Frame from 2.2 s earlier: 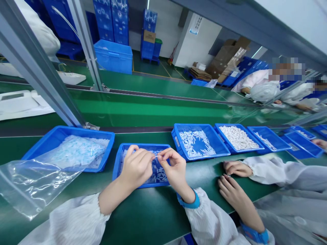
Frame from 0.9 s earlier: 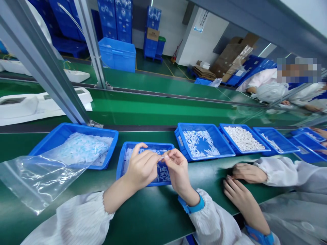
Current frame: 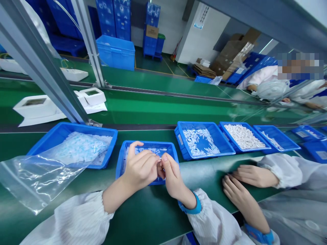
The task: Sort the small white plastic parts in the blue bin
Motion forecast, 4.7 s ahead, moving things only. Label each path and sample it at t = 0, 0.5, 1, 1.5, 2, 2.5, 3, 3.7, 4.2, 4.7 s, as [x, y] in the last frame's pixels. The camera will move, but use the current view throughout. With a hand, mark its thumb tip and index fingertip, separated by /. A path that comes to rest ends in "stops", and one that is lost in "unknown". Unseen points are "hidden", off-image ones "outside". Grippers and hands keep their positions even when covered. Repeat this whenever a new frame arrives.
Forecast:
left hand: [154, 158]/[159, 162] [152, 159]/[158, 165] [159, 157]/[162, 155] [162, 160]/[160, 165] [162, 159]/[161, 160] [161, 161]/[161, 166] [159, 162]/[161, 166] [161, 158]/[162, 161] [160, 156]/[160, 161] [159, 161]/[158, 167]
right hand: [163, 157]/[161, 169] [160, 158]/[161, 170] [167, 153]/[167, 166] [167, 153]/[168, 167] [167, 154]/[169, 168] [166, 154]/[168, 167] [163, 155]/[164, 168] [168, 152]/[169, 164] [167, 152]/[167, 164] [162, 155]/[165, 168]

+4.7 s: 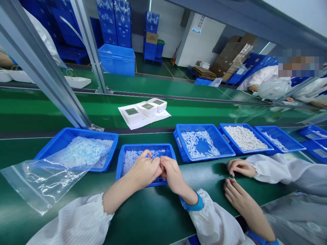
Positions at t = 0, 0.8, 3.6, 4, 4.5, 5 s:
right hand: [161, 158]/[164, 170] [160, 155]/[162, 165] [158, 165]/[160, 166] [159, 156]/[159, 158] [161, 152]/[160, 150] [160, 154]/[162, 152]

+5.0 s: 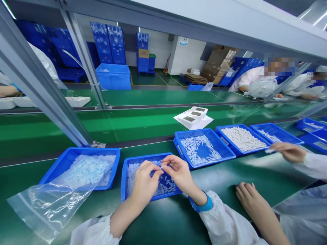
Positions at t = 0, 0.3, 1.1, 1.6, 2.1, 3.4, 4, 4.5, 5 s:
left hand: [159, 169]/[160, 172] [159, 168]/[160, 172] [158, 168]/[160, 171] [158, 169]/[161, 174] [158, 169]/[162, 174] [155, 174]/[161, 181] [159, 167]/[161, 166] [157, 166]/[159, 170] [158, 169]/[162, 176]
right hand: [162, 165]/[164, 163] [162, 167]/[172, 170] [166, 170]/[170, 183] [163, 170]/[175, 180] [161, 169]/[175, 175] [160, 173]/[175, 180] [163, 165]/[161, 167] [163, 167]/[162, 169] [164, 169]/[166, 175]

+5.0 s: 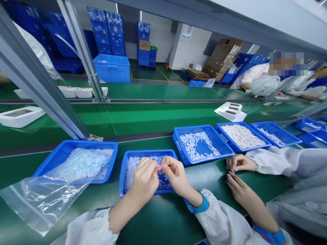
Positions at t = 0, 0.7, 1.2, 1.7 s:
left hand: [156, 164]/[160, 171] [158, 161]/[160, 166] [149, 157]/[153, 149] [148, 166]/[153, 160]
right hand: [162, 164]/[164, 170] [163, 160]/[164, 168] [197, 139]/[197, 134] [170, 162]/[163, 162]

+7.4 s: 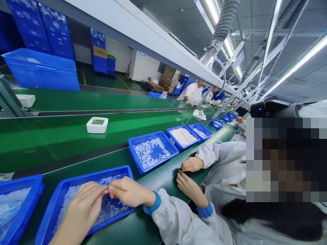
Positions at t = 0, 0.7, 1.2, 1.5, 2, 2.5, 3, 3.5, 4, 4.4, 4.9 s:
left hand: [104, 191]/[108, 189] [102, 193]/[111, 191] [103, 190]/[110, 185] [103, 189]/[107, 184] [104, 191]/[108, 192] [102, 195]/[111, 193] [100, 195]/[110, 197] stops
right hand: [109, 190]/[113, 198] [111, 190]/[113, 197] [110, 184]/[112, 194] [109, 183]/[112, 194] [112, 188]/[114, 200] [112, 185]/[117, 198] [110, 187]/[118, 201] [112, 188]/[119, 203] [112, 185]/[120, 201] [110, 187]/[121, 201] [110, 187]/[120, 200]

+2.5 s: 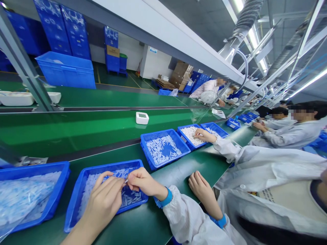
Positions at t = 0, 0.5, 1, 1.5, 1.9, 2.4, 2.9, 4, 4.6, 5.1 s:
left hand: [119, 184]/[127, 184] [117, 185]/[126, 187] [117, 184]/[126, 186] [118, 185]/[127, 189] [117, 185]/[127, 187] [118, 184]/[126, 188] [118, 185]/[126, 188] [121, 180]/[127, 177] [123, 180]/[127, 182] [124, 182]/[124, 191]
right hand: [128, 176]/[132, 189] [126, 178]/[133, 192] [127, 179]/[133, 194] [128, 177]/[134, 192] [127, 178]/[135, 192] [126, 178]/[135, 191] [125, 178]/[134, 191] [127, 172]/[131, 184] [129, 171]/[133, 183] [127, 174]/[129, 183]

